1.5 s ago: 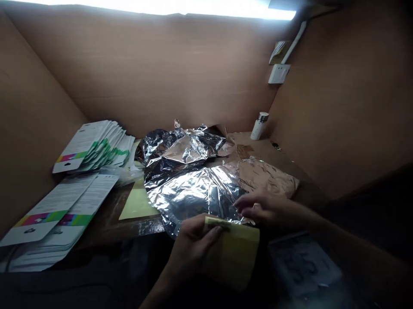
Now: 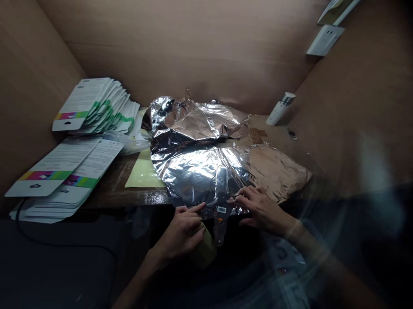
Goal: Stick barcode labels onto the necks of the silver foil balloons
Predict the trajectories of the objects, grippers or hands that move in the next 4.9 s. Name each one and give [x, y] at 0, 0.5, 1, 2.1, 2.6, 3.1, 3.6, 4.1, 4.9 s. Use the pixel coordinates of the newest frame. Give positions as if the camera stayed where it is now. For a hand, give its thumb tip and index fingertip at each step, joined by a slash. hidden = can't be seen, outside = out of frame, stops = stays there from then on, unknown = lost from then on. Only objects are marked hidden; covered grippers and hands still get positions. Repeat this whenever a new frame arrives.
yellow label backing sheet: [205, 249] [212, 250] [208, 234] [208, 225] [177, 230] [193, 234] [195, 227] [205, 227] [231, 228]
silver foil balloon: [223, 173] [222, 172] [193, 139] [205, 129] [212, 163] [214, 173] [195, 126] [192, 121] [192, 121]
silver foil balloon: hidden hidden hidden hidden hidden hidden hidden [217, 174] [225, 172]
left hand: [201, 228]/[195, 239] [204, 226]/[195, 234] [204, 211]/[198, 219] [206, 207]/[205, 207] [238, 216]/[235, 221] [238, 233]/[233, 234] [237, 233]/[239, 223] unknown
right hand: [238, 215]/[235, 203] [250, 184]/[252, 189] [212, 122]/[214, 125] [259, 141]/[271, 143] [233, 179]/[248, 184] [233, 185]/[247, 183] [191, 80]/[197, 78] [192, 174]/[199, 174] [231, 200]/[224, 199]

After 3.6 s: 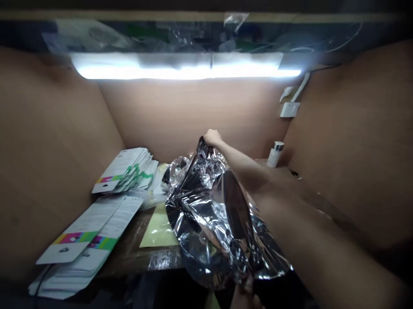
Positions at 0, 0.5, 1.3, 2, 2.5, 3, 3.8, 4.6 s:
yellow label backing sheet: [214, 301] [226, 300] [253, 296] [242, 295] outside outside [225, 304] [241, 292]
silver foil balloon: hidden [230, 226] [238, 221] [238, 221] [238, 221] [236, 223] [209, 176] [205, 170]
small barcode label: hidden hidden hidden [257, 270] [242, 269] [241, 272] hidden hidden
right hand: [201, 146]/[205, 144] [206, 227]/[212, 227] [247, 256]/[240, 256] [253, 262]/[250, 261] [239, 266]/[241, 269] [264, 269]/[261, 267] [221, 139]/[223, 144] [237, 270]/[235, 267]

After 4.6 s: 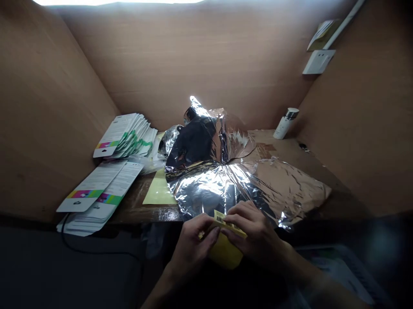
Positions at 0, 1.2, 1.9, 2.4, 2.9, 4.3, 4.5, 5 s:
yellow label backing sheet: [227, 244] [233, 263] [221, 272] [225, 268] [289, 283] [280, 238] [306, 257] [252, 256]
silver foil balloon: [239, 191] [239, 191] [239, 191] [239, 191] [236, 188] [182, 157] [189, 162] [194, 149]
small barcode label: [219, 218] [244, 225] [235, 229] [230, 227] hidden hidden hidden hidden
left hand: [219, 229]/[220, 235] [222, 245]/[230, 229] [209, 257]/[218, 244] [208, 254]/[215, 236] [272, 225]/[266, 216] [191, 121]/[185, 114] [224, 165]/[218, 151] [245, 248]/[248, 243]
right hand: [226, 227]/[224, 225] [245, 218]/[244, 223] [236, 223]/[238, 228] [234, 257]/[234, 235] [304, 297]/[313, 294] [296, 238]/[294, 245] [308, 234]/[297, 243] [254, 233]/[249, 235]

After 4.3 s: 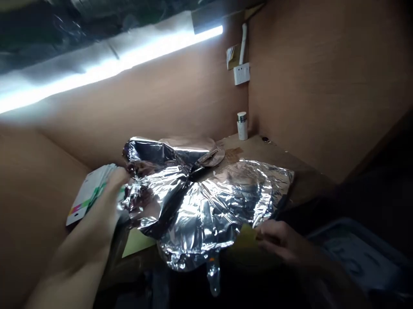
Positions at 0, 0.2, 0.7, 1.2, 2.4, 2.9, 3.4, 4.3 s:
yellow label backing sheet: [247, 247] [258, 263] [217, 280] [204, 292] outside outside [253, 301] hidden
silver foil balloon: [155, 193] [155, 198] [160, 183] stops
silver foil balloon: [223, 206] [223, 206] [223, 206] [223, 206] [223, 206] [223, 206] [217, 205] [226, 197]
small barcode label: hidden hidden hidden hidden [197, 262] [202, 250] hidden hidden
left hand: [143, 162]/[138, 157] [173, 195]/[171, 181] [212, 274]/[215, 266] [201, 296]/[188, 239] outside/[207, 295] outside/[191, 294] [240, 225]/[235, 223] [233, 225]/[239, 227]
right hand: [258, 241]/[263, 249] [253, 237]/[255, 248] [216, 253]/[212, 257] [206, 266]/[206, 262] [203, 266]/[206, 270] [211, 275]/[210, 249] [274, 300]/outside [248, 246]/[247, 249]

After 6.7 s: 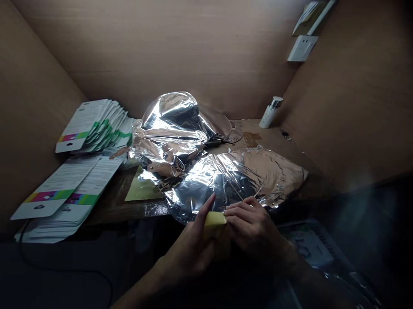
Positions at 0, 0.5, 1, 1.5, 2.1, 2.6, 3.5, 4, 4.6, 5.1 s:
yellow label backing sheet: [217, 233] [221, 241] [219, 271] [208, 276] [262, 257] [243, 224] [252, 210] [268, 219] [212, 231] [196, 238]
silver foil balloon: [232, 180] [232, 180] [232, 180] [232, 180] [230, 179] [238, 180] [237, 177] [209, 160] [172, 136] [172, 136]
left hand: [211, 245]/[212, 195] [209, 248]/[227, 221] [204, 282]/[218, 242] [185, 291]/[203, 251] [249, 205]/[245, 198] [254, 182]/[243, 185] [266, 175]/[244, 176] unknown
right hand: [229, 223]/[225, 226] [234, 218]/[229, 216] [226, 213]/[227, 218] [224, 212]/[230, 210] [290, 281]/[292, 284] [254, 216]/[253, 217] [262, 208]/[262, 212] [281, 228]/[284, 234] [230, 213]/[230, 204] [216, 227]/[210, 225]

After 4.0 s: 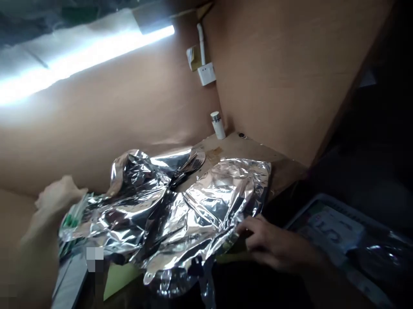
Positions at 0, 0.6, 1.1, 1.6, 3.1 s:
yellow label backing sheet: [236, 251] [181, 305] outside outside outside
silver foil balloon: [174, 205] [128, 204] stops
right hand: [251, 255]/[256, 261] [191, 270]/[191, 258] [182, 297]/[175, 300] [178, 291]/[175, 298] [178, 294]/[164, 293]

